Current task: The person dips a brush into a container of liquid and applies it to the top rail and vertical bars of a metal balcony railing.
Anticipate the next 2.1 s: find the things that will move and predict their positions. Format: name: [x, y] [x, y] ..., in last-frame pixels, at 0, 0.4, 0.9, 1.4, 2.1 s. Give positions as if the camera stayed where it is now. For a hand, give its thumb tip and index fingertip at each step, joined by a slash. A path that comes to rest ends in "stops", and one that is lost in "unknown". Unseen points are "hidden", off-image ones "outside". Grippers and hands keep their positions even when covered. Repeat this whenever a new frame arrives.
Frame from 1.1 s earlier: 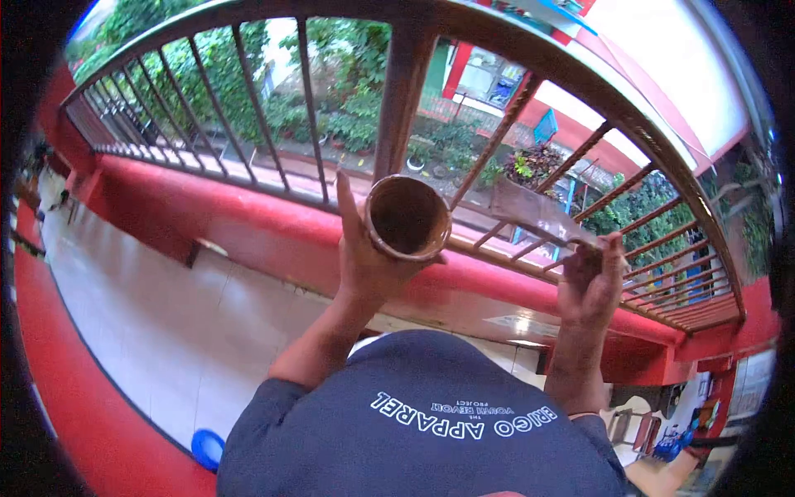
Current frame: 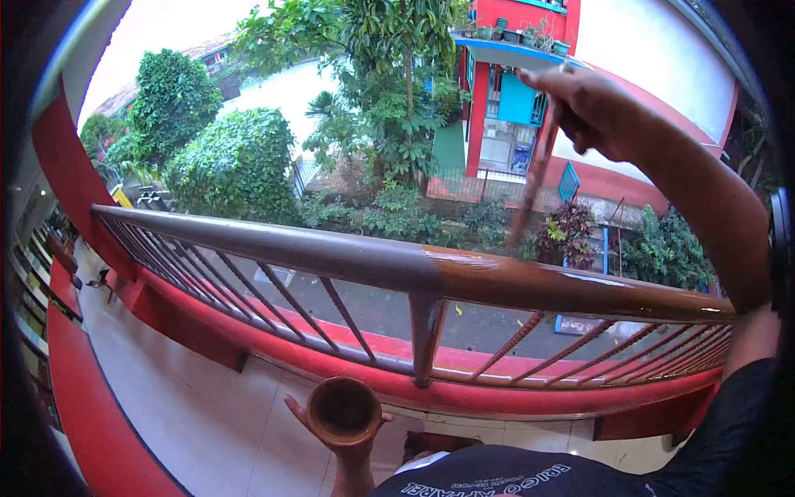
brown-stained paint cup: [344, 411] [350, 412] [347, 415] [342, 418] [336, 427]
flat paintbrush: [535, 174] [561, 188] [537, 188] [594, 215] [672, 223]
left hand: [395, 416]/[323, 393] [400, 414]/[327, 388] [394, 415]/[336, 386] [392, 421]/[304, 402] [383, 424]/[298, 419]
right hand: [525, 78]/[551, 106] [537, 102]/[565, 130] [505, 114]/[542, 143] [577, 141]/[605, 164] [668, 128]/[681, 153]

